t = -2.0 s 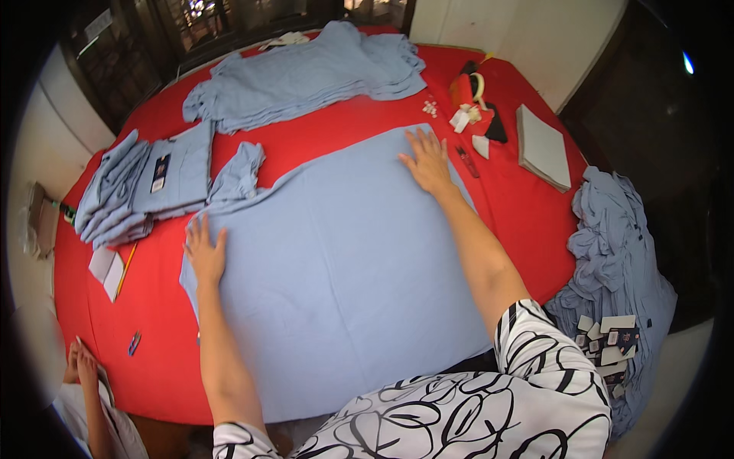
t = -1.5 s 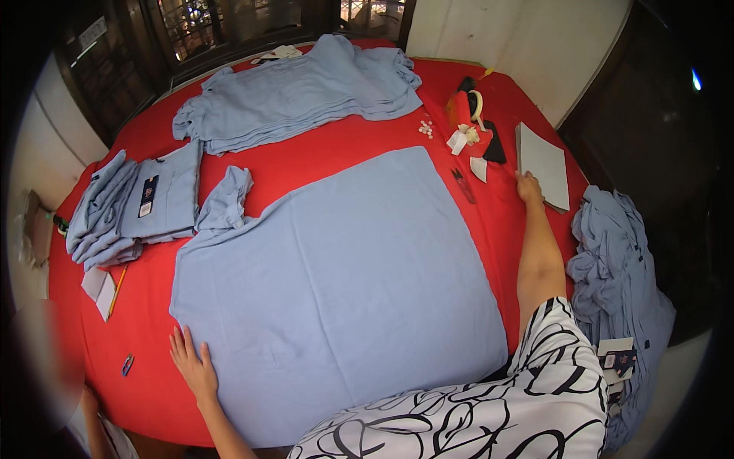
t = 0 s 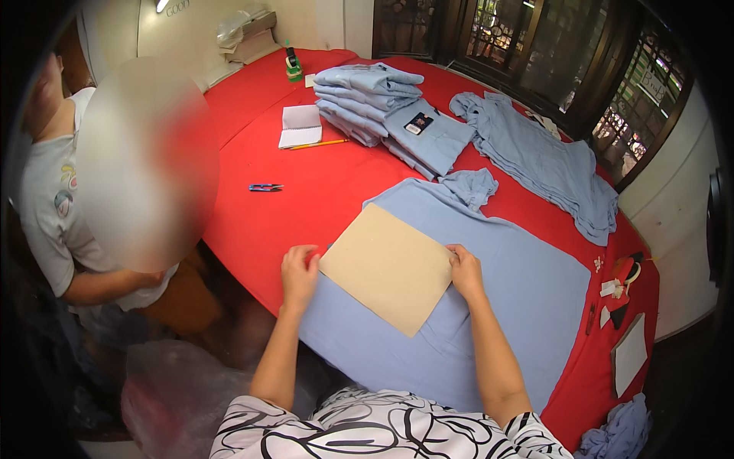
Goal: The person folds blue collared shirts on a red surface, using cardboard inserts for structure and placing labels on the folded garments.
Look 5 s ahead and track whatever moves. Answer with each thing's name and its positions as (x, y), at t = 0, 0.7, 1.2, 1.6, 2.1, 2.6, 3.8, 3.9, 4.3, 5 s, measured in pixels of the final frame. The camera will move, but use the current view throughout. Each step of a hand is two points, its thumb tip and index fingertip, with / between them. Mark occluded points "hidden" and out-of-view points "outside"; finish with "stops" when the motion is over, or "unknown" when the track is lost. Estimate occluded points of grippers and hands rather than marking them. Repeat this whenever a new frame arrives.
light blue shirt: (464, 304) (457, 305) (449, 313) (456, 324) (456, 324) (456, 324) (456, 324) (456, 324) (456, 324) (444, 334)
cardboard insert sheet: (387, 269) (390, 267) (376, 274) (340, 242) (342, 240) stops
stack of white cardboard sheets: hidden hidden hidden hidden (337, 188) (629, 289) (631, 353) stops
left hand: (318, 257)/(316, 247) (394, 273)/(378, 243) (379, 279)/(367, 245) (373, 265)/(360, 238) (368, 272)/(364, 234) (312, 229)/(335, 222) (367, 278)/(370, 248) (368, 280)/(375, 247) (360, 279)/(378, 250) (345, 245)/(361, 242)
right hand: (452, 256)/(448, 247) (461, 228)/(462, 214) (409, 273)/(405, 253) (359, 211)/(333, 231) (381, 206)/(364, 190) (627, 339)/(633, 317) (431, 330)/(428, 314) (408, 314)/(405, 298) (509, 282)/(502, 268) (562, 385)/(567, 379)

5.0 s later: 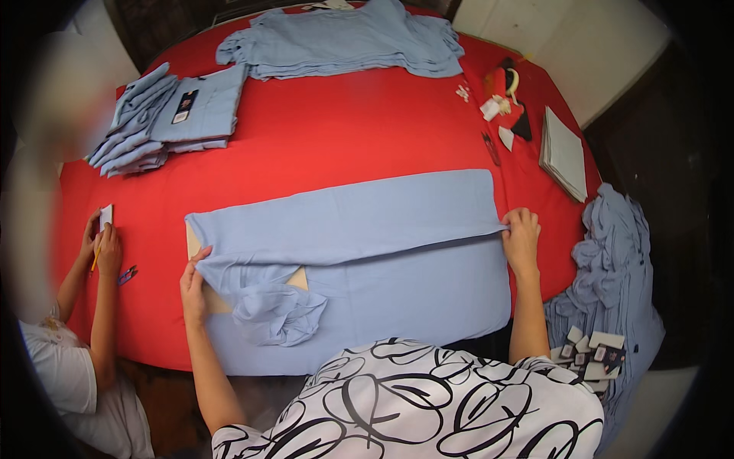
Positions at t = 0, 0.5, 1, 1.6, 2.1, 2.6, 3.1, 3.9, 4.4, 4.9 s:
light blue shirt: (356, 258) (345, 265) (349, 258) (344, 265) (346, 260) (336, 251) (324, 258) (351, 243) (351, 239) (365, 248)
left hand: (201, 267)/(210, 252) (209, 272)/(211, 259) (213, 276)/(214, 260) (212, 272)/(218, 269) (218, 279)/(215, 264) (220, 275)/(215, 262) (194, 241)/(215, 255) (206, 248)/(199, 242) (200, 246)/(194, 248) (199, 247)/(192, 248)
right hand: (507, 229)/(507, 221) (462, 187)/(478, 168) (296, 337)/(290, 321) (342, 366)/(326, 358) (404, 237)/(408, 220) (339, 305)/(330, 289) (268, 237)/(271, 231) (508, 205)/(509, 199) (479, 178)/(488, 180) (486, 289)/(489, 281)

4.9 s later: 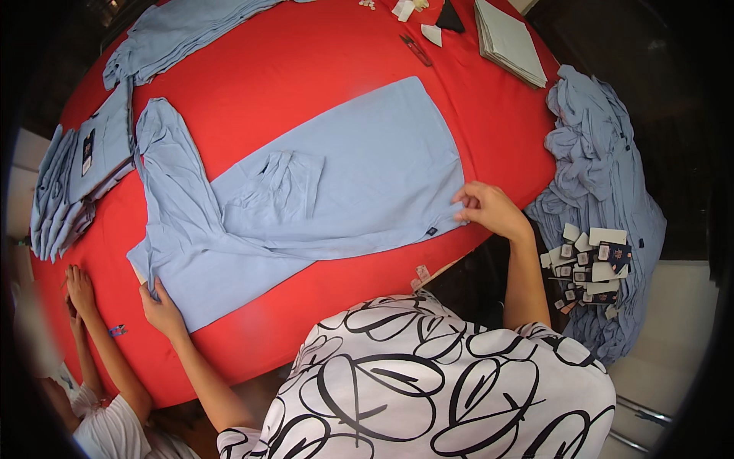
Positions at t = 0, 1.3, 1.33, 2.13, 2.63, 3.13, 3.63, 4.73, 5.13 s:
light blue shirt: (315, 201) (317, 218) (315, 217) (284, 204) (252, 216) (228, 226) (265, 210) (239, 221) (236, 227)
left hand: (155, 279)/(151, 282) (155, 279)/(150, 281) (155, 280)/(150, 282) (164, 270)/(157, 271) (169, 263)/(159, 256) (167, 263)/(157, 259) (159, 266)/(159, 259) (271, 217)/(266, 195) (325, 190)/(311, 171)
right hand: (458, 210)/(459, 199) (467, 266)/(458, 261) (467, 261)/(459, 255) (411, 108)/(420, 85) (165, 127)/(152, 128) (133, 102)/(126, 93) (334, 195)/(314, 201) (292, 226)/(288, 200) (346, 157)/(350, 156)

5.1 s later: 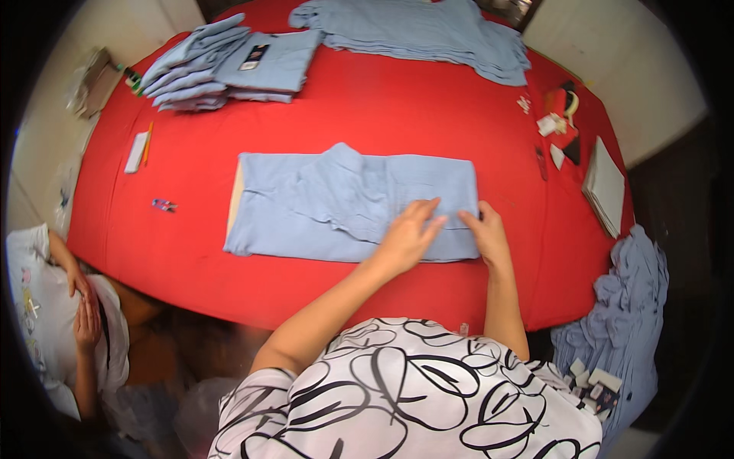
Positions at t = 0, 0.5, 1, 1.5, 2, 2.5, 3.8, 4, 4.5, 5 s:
light blue shirt: (350, 207) (292, 203) (346, 210) (400, 181) (401, 176) (391, 224) stops
cardboard insert sheet: (235, 197) hidden hidden hidden hidden (389, 157) stops
navy and white hang tag: hidden hidden hidden (407, 248) (407, 248) (407, 248) (380, 240) (378, 242) (401, 238) (398, 239)
left hand: (440, 225)/(436, 206) (240, 196)/(235, 192) (292, 212)/(280, 213) (333, 198)/(310, 192) (349, 190)/(345, 167) (333, 163)/(336, 156) (353, 259)/(340, 253) (353, 260)/(344, 260) (343, 205)/(333, 198) (336, 181)/(339, 171)
right hand: (462, 212)/(463, 214) (432, 209)/(422, 197) (373, 194)/(389, 164) (391, 261)/(387, 230) (453, 233)/(437, 215) (433, 153)/(424, 149) (372, 239)/(379, 209) (372, 237)/(377, 213) (408, 230)/(413, 202) (444, 191)/(439, 173)

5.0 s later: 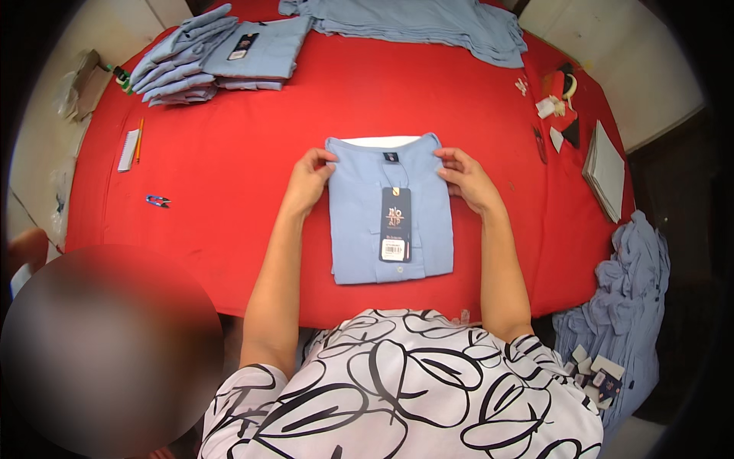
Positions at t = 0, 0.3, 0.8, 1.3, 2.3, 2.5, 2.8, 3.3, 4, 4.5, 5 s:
light blue shirt: (389, 210) (391, 207) (260, 41) (274, 57) (262, 43) stops
cardboard insert sheet: (382, 141) (379, 140) outside (269, 19) hidden hidden hidden hidden hidden hidden hidden
light blue shirt: (407, 17) (407, 17) (407, 17) (400, 11) (378, 132) (375, 210) (390, 213) (400, 208) (402, 208) (421, 243) outside
navy and white hang tag: (396, 225) (396, 225) (252, 37) stops
left hand: (331, 167)/(334, 156) (340, 182)/(334, 146) (235, 3)/outside (249, 28)/(248, 31) (293, 145)/(279, 135) (336, 198)/(322, 180) (266, 266)/(251, 256) (353, 337)/(355, 320) (342, 306)/(314, 290) (258, 355)/(244, 318) unknown
right hand: (442, 175)/(437, 156) (432, 185)/(423, 155) (295, 21)/(299, 6) (315, 29)/(320, 18) (390, 269)/(387, 263) (406, 244)/(402, 227) (453, 201)/(452, 178) (390, 297)/(378, 281) (332, 280)/(328, 268) (606, 233)/(616, 206) (676, 103)/(677, 85)

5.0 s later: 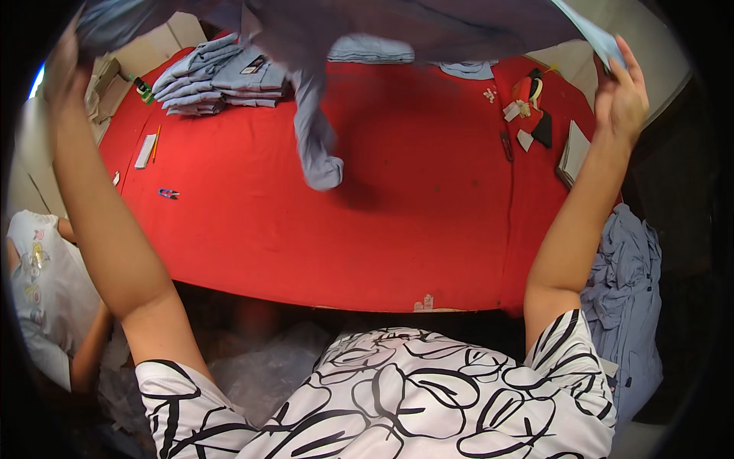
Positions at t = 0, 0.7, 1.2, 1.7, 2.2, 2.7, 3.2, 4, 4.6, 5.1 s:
light blue shirt: (344, 29) (370, 179) (373, 191) (370, 183) (378, 171) (383, 175) (377, 171) (370, 176) (368, 185) (362, 188)
right hand: (610, 59)/(612, 43) (512, 272)/(516, 256) (479, 247)/(494, 227) (461, 134)/(461, 122) (467, 104)/(472, 94) (463, 101)/(478, 96) (458, 102)/(470, 94) (462, 156)/(477, 143) (496, 212)/(512, 198) (510, 261)/(523, 255)

